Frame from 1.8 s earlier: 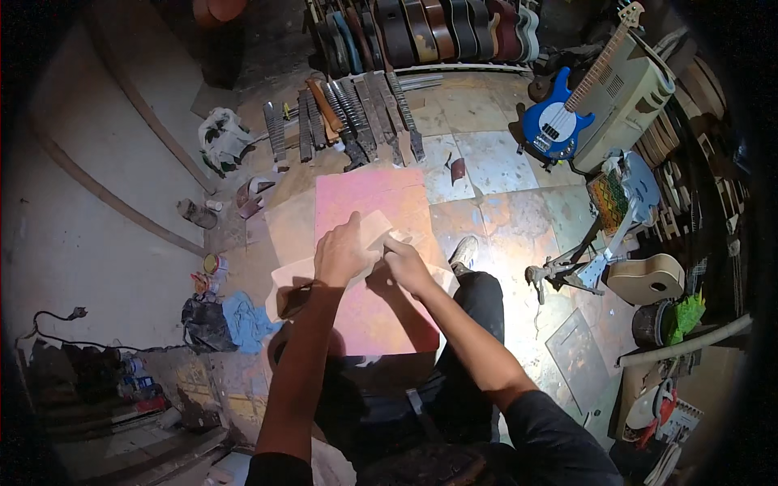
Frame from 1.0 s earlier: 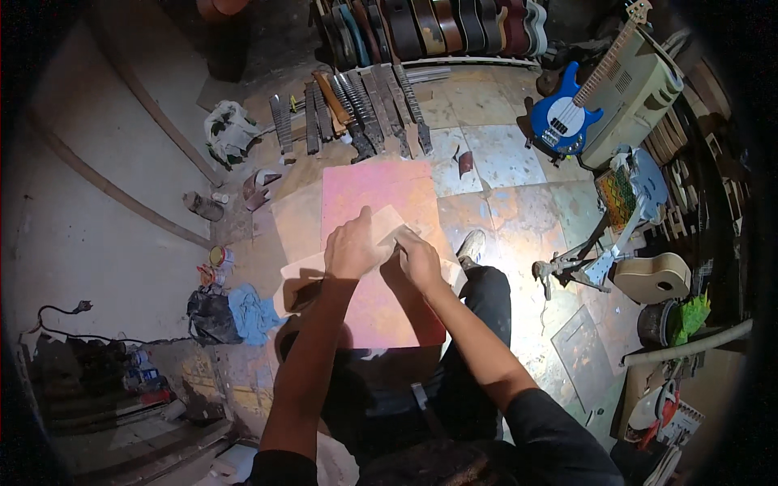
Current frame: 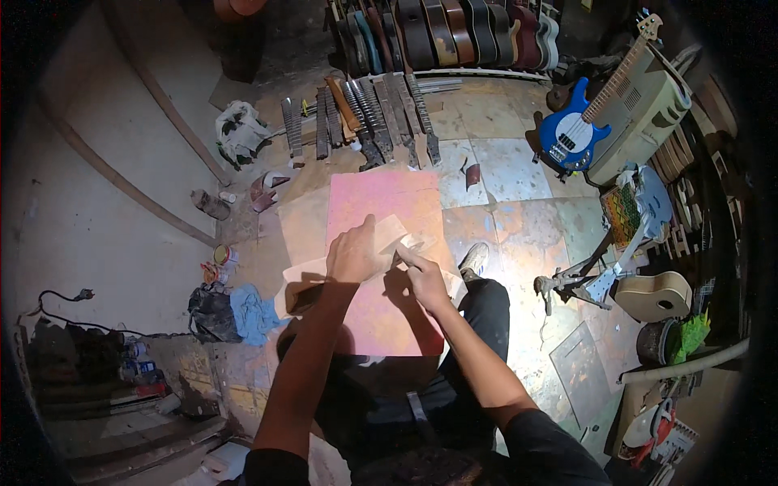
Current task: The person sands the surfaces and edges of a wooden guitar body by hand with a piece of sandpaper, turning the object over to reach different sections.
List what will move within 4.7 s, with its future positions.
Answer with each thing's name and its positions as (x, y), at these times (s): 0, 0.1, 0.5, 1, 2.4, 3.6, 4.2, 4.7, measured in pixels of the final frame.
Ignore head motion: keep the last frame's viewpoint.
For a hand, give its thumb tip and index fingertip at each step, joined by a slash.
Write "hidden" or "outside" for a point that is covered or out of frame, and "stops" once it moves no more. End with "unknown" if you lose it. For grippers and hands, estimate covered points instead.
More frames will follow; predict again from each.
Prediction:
unfinished wooden guitar body: (367, 259) (371, 259) (366, 255) (368, 256) (371, 255) (368, 258) (367, 270) (357, 272)
small piece of sandpaper: (399, 249) (407, 246) (401, 249) (427, 232) (410, 250) (428, 221) (431, 234) (410, 246)
left hand: (392, 253)/(373, 228) (393, 254)/(374, 229) (390, 254)/(373, 224) (390, 254)/(373, 224) (397, 256)/(379, 221) (355, 282)/(333, 253) (338, 255)/(297, 247) (380, 290)/(330, 252)
right hand: (414, 265)/(401, 245) (418, 260)/(406, 239) (414, 266)/(403, 240) (432, 247)/(421, 229) (408, 257)/(402, 252) (414, 252)/(418, 204) (414, 247)/(415, 210) (394, 267)/(401, 225)

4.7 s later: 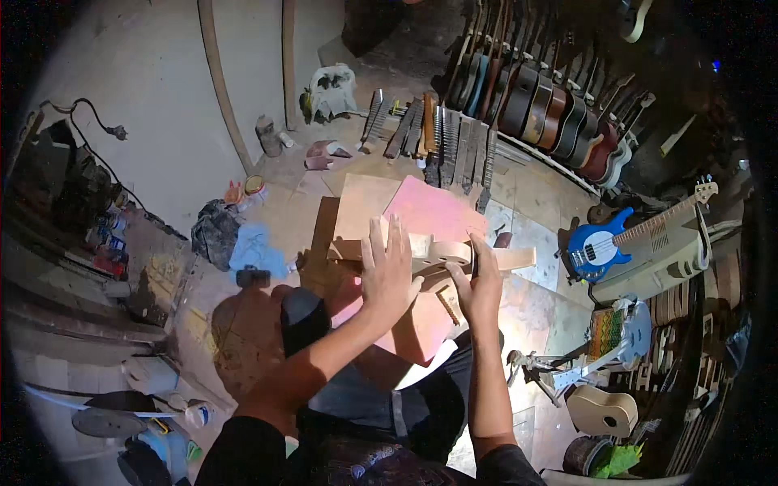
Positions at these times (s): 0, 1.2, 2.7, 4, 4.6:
small piece of sandpaper: (472, 256) (483, 269) (485, 274) (475, 272) (474, 280)
left hand: (421, 282)/(403, 228) (440, 305)/(433, 247) (427, 307)/(434, 263) (424, 297)/(424, 252) (419, 313)/(416, 263)
right hand: (450, 266)/(473, 237) (455, 275)/(480, 247) (460, 279)/(486, 254) (452, 280)/(478, 251) (449, 288)/(477, 258)

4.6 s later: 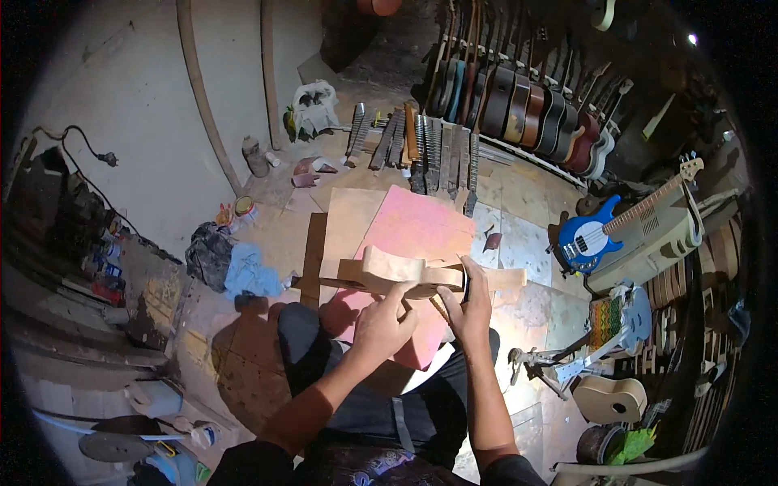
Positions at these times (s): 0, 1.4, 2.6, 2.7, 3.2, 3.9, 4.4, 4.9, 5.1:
unfinished wooden guitar body: (407, 275) (405, 274) (411, 256) (411, 253) (413, 257) stops
small piece of sandpaper: (464, 281) (456, 278) (484, 286) (461, 296) (454, 297) (439, 268) (438, 268) (445, 260) (443, 264)
left hand: (413, 317)/(406, 269) (410, 319)/(399, 270) (412, 266)/(396, 232) (415, 264)/(400, 229) (430, 265)/(420, 233) (435, 271)/(425, 241) (437, 268)/(426, 243) stops
right hand: (440, 290)/(465, 258) (431, 289)/(458, 258) (487, 296)/(484, 284) (472, 303)/(472, 291) (451, 295)/(449, 294) (437, 265)/(442, 267) (434, 269)/(441, 271) (435, 263)/(443, 269) (434, 260)/(441, 264)

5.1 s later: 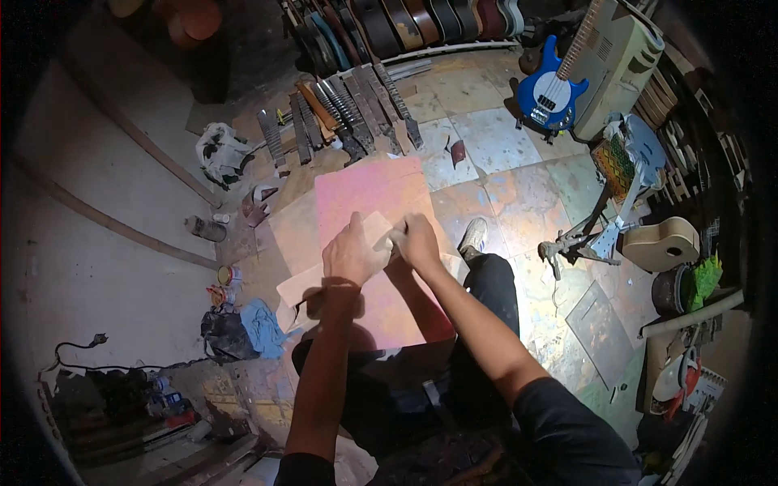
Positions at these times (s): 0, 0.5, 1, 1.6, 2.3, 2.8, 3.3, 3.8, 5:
small piece of sandpaper: (397, 230) (390, 239) (396, 229) (398, 217) (396, 228) (391, 227) (393, 249) (397, 245) (405, 244)
right hand: (386, 232)/(396, 231) (386, 238)/(396, 235) (390, 234)/(398, 231) (394, 221)/(402, 217) (390, 232)/(398, 230) (387, 229)/(395, 226) (405, 274)/(390, 242) (409, 269)/(391, 239) (410, 247)/(410, 237)

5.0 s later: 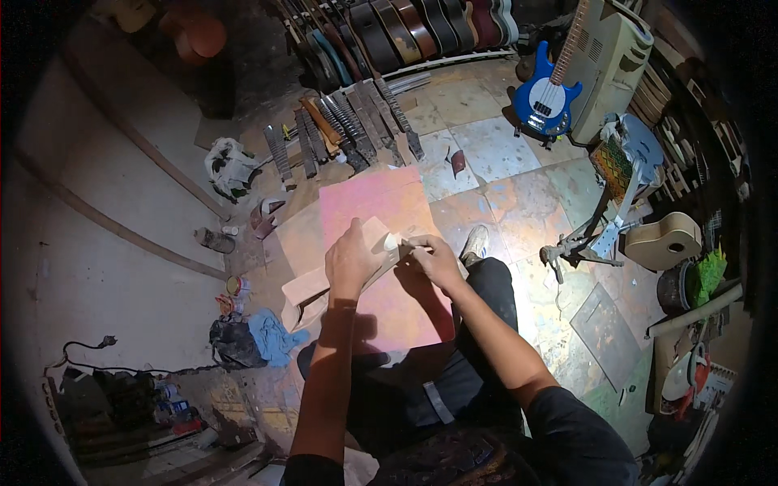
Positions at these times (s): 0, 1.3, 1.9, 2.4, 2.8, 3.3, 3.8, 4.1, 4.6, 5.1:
small piece of sandpaper: (406, 248) (383, 247) (380, 244) (382, 249) (390, 240) stops
right hand: (411, 251)/(411, 241) (389, 258)/(381, 239) (391, 255)/(379, 240) (391, 259)/(380, 250) (401, 255)/(386, 239) (399, 258)/(382, 244) (398, 254)/(381, 237) (396, 253)/(381, 238) (403, 258)/(382, 240) (393, 255)/(376, 242)

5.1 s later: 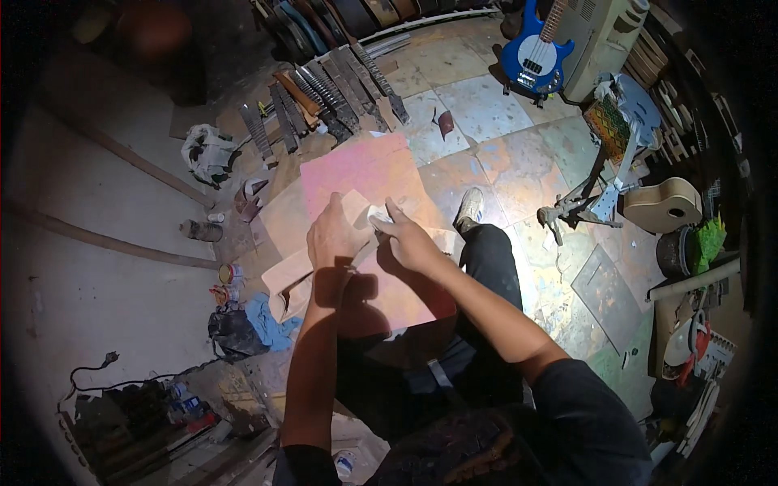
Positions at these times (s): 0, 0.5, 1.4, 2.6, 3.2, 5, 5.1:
unfinished wooden guitar body: (340, 238) (348, 236) (359, 262) (349, 286) (348, 287) (333, 301) (336, 297)
small piece of sandpaper: (378, 217) (380, 210) (372, 216) (360, 259) (359, 259) (339, 274) (347, 268)
left hand: (370, 221)/(341, 202) (375, 224)/(349, 208) (354, 269)/(312, 263) (370, 288)/(355, 268) (388, 298)/(354, 271) (373, 326)/(314, 292) (398, 328)/(343, 290)
right hand: (386, 229)/(367, 217) (391, 228)/(370, 211) (379, 227)/(375, 208) (370, 266)/(373, 252) (366, 268)/(373, 253) (340, 281)/(346, 265) (350, 273)/(353, 259)

